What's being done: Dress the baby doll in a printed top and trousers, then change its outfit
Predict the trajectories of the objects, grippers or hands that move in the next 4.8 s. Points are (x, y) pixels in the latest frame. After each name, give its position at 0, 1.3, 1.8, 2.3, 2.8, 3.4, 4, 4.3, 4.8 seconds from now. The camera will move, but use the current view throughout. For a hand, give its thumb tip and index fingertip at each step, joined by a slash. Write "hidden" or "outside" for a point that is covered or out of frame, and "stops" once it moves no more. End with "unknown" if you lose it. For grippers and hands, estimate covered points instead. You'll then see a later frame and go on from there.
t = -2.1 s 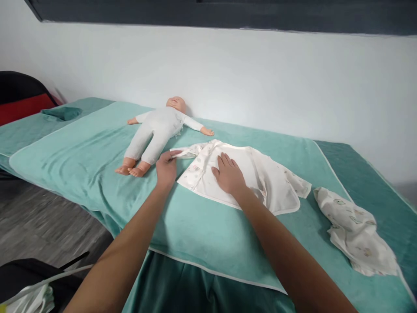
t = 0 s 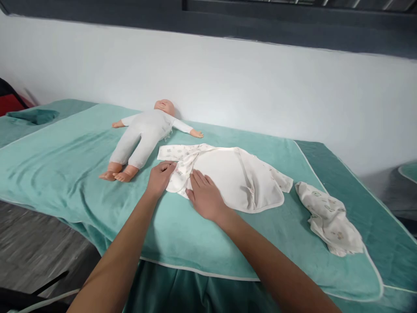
left hand: (176, 164)/(174, 172) (175, 163)/(166, 172) (176, 163)/(172, 170) (190, 184)/(189, 174) (172, 175)/(173, 177) (176, 180)/(180, 177) (182, 180)/(180, 189) (181, 180)/(180, 187) (181, 181)/(177, 193)
right hand: (188, 190)/(189, 176) (252, 157)/(255, 151) (200, 146)/(208, 139) (203, 147)/(204, 144) (208, 142)/(207, 142) (192, 156)/(187, 147) (201, 150)/(196, 147) (201, 153)/(197, 148) (201, 159)/(202, 151)

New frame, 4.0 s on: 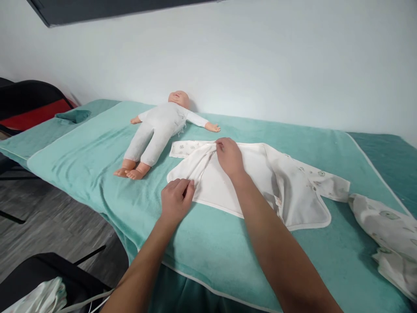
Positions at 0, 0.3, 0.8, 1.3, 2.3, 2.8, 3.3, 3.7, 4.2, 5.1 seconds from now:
white printed long-sleeved baby top: (249, 182) (249, 181) (248, 180) (244, 178) (240, 178) (242, 177) (240, 179) stops
right hand: (215, 147)/(210, 143) (215, 150)/(211, 144) (215, 157)/(217, 148) (244, 156)/(258, 149) (264, 174)/(272, 158) (310, 196)/(316, 187) (296, 196)/(300, 180) (264, 182)/(274, 168) (260, 159)/(270, 150) (242, 161)/(246, 147)

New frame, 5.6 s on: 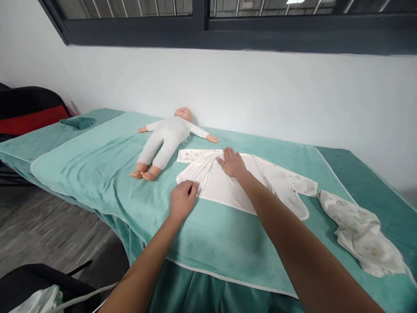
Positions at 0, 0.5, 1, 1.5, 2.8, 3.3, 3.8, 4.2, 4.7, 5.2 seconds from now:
baby doll with white cloth body: (171, 132) (171, 132) (171, 132) (175, 135) (238, 174) (248, 178) (245, 179) (244, 179) (243, 179) hidden
white printed long-sleeved baby top: (240, 181) (240, 181) (240, 181) (240, 181) (240, 181) (211, 189) (207, 185) (208, 185) (213, 189) (214, 188)
left hand: (195, 183)/(194, 191) (191, 184)/(192, 193) (155, 146)/(150, 139) (165, 131)/(167, 139) (222, 170)/(229, 179) (206, 157)/(205, 157) (197, 144)/(192, 151) (200, 145)/(197, 150) (220, 149)/(218, 154) (220, 143)/(218, 150)
right hand: (218, 157)/(225, 149) (238, 163)/(245, 156) (196, 122)/(202, 123) (183, 110)/(188, 117) (206, 159)/(207, 155) (217, 153)/(217, 151) (211, 154)/(219, 157) (212, 157)/(218, 158) (216, 157)/(221, 162) unknown

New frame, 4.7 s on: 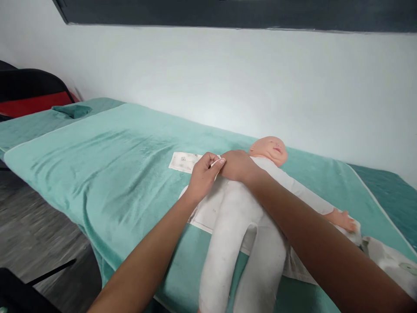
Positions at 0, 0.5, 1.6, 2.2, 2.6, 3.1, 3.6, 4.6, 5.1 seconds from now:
baby doll with white cloth body: (251, 204) hidden (254, 193) (244, 188) (242, 194) (242, 194) (242, 194) (233, 193) (231, 194)
white printed long-sleeved baby top: (210, 207) (208, 206) (281, 233) (281, 232) (288, 245) (242, 186) (240, 189) (280, 226) (280, 225)
left hand: (224, 160)/(220, 166) (224, 153)/(220, 162) (226, 146)/(220, 155) (245, 134)/(239, 143) (262, 160)/(251, 169) (228, 194)/(225, 206) (212, 205)/(203, 220) (280, 171)/(291, 169) (278, 170)/(286, 172)

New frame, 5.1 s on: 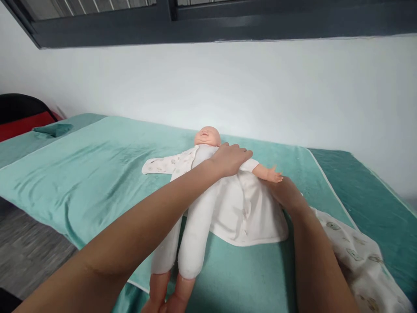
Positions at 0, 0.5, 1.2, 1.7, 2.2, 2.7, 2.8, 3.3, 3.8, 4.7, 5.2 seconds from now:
baby doll with white cloth body: (199, 187) (198, 183) (200, 192) (200, 192) (200, 192) (200, 192) (201, 193) (200, 176) (186, 181) stops
white printed long-sleeved baby top: (238, 207) (230, 194) (216, 174) (202, 179) (203, 180) (202, 185) (204, 182) (210, 167) (212, 166) (203, 169) (186, 174)
left hand: (234, 161)/(242, 162) (233, 167)/(238, 160) (205, 147)/(208, 145) (168, 198)/(174, 185) (171, 207)/(177, 194) (168, 175)/(177, 174) (179, 171)/(187, 171) (184, 155)/(191, 153) (154, 154)/(162, 146) (177, 174)/(185, 167) (171, 180)/(174, 177)

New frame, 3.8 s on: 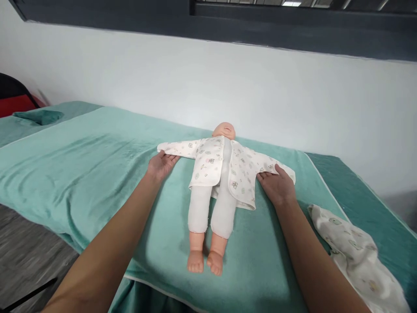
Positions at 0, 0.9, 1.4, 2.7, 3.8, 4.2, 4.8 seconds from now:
white printed baby trousers: (355, 258) (355, 258) (355, 258) (208, 224) (191, 221) (236, 267) (184, 268)
left hand: (163, 150)/(171, 142) (195, 171)/(200, 165) (189, 178)/(189, 174) unknown
right hand: (273, 162)/(267, 161) (225, 145)/(227, 148) (249, 251)/(245, 222) unknown

